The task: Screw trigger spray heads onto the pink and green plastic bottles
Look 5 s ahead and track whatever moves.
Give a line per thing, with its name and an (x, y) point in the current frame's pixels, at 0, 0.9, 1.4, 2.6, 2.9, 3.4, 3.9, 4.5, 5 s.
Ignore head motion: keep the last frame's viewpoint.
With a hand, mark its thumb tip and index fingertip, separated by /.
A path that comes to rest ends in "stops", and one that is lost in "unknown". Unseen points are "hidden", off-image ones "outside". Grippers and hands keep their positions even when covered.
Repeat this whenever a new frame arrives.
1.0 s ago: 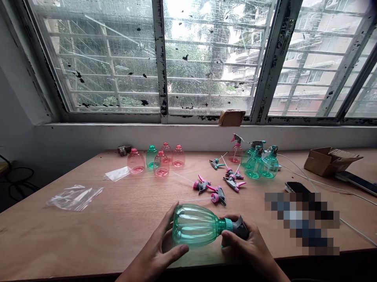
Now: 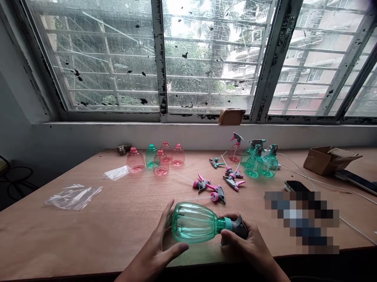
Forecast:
left hand: (185, 240)/(174, 201) (187, 244)/(177, 202) (180, 235)/(176, 202) (185, 245)/(176, 201) (187, 253)/(179, 205) (186, 249)/(177, 203) (187, 250)/(178, 203) (182, 241)/(177, 203) (183, 243)/(180, 204)

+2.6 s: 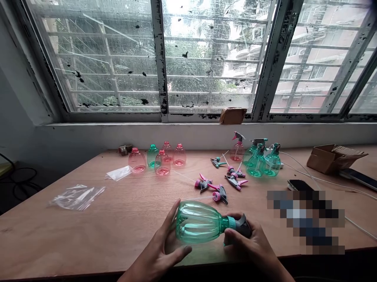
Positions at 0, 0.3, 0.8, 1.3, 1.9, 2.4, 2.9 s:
left hand: (187, 244)/(178, 201) (190, 252)/(181, 204) (189, 248)/(179, 203) (190, 250)/(180, 203) (184, 240)/(179, 202) (185, 242)/(182, 204) (190, 254)/(182, 203)

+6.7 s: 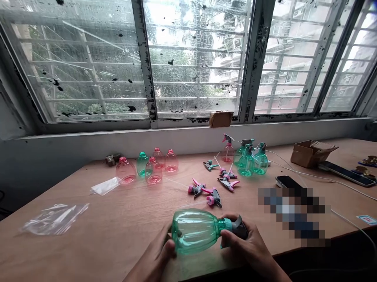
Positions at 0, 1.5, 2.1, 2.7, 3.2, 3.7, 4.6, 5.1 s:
green plastic bottle: (196, 231) (196, 238) (196, 232) (195, 242) (197, 235) stops
left hand: (176, 232)/(185, 216) (184, 259)/(177, 214) (185, 256)/(173, 211) (188, 262)/(176, 213) (181, 247)/(180, 215) (183, 256)/(177, 215) (185, 260)/(176, 214) (185, 260)/(175, 214)

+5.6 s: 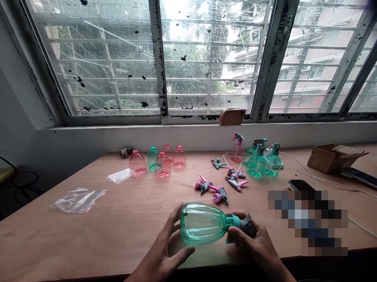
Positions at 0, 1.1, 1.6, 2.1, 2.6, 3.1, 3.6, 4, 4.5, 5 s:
left hand: (191, 245)/(183, 204) (188, 242)/(181, 204) (190, 245)/(184, 207) (192, 252)/(185, 205) (190, 254)/(181, 203) (188, 244)/(185, 207) (193, 246)/(184, 204) (190, 241)/(183, 205) stops
right hand: (228, 226)/(227, 218) (227, 229)/(226, 220) (228, 230)/(228, 221) (229, 232)/(228, 221) (228, 231)/(227, 220) (227, 232)/(227, 221) (226, 235)/(226, 222) (224, 235)/(224, 224) (225, 231)/(225, 222) (226, 230)/(226, 221)

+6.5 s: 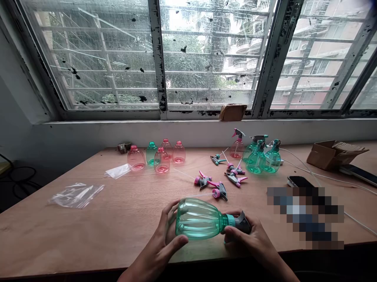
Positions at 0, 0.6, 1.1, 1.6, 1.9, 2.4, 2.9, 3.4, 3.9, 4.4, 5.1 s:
left hand: (187, 237)/(180, 199) (192, 244)/(183, 200) (190, 239)/(182, 199) (192, 245)/(183, 200) (190, 248)/(181, 200) (189, 244)/(181, 200) (192, 248)/(182, 202) (191, 243)/(183, 201) (191, 245)/(184, 201) (188, 239)/(182, 200) (189, 246)/(181, 201)

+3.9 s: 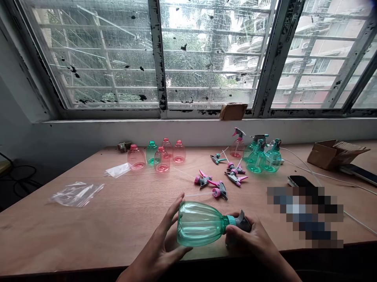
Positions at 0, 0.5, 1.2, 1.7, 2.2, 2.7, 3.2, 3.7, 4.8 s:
green plastic bottle: (201, 224) (201, 220) (201, 223) (202, 222) (201, 221) (202, 221) (202, 221) (203, 223) (190, 239)
gray and teal trigger spray head: (240, 222) (241, 222) (242, 222) (243, 221) (242, 221) (242, 223) (242, 223) (242, 223) (240, 247)
left hand: (191, 244)/(184, 200) (188, 239)/(182, 200) (189, 245)/(181, 200) (189, 243)/(181, 200) (192, 241)/(183, 202) (190, 241)/(183, 201) (189, 240)/(182, 201) (189, 244)/(184, 202) (176, 248)/(176, 208)
right hand: (225, 225)/(226, 223) (225, 224)/(226, 224) (226, 225)/(226, 222) (228, 223)/(227, 219) (226, 226)/(227, 222) (226, 226)/(225, 221) (226, 226)/(225, 221) (227, 226)/(226, 220) (231, 242)/(220, 239)

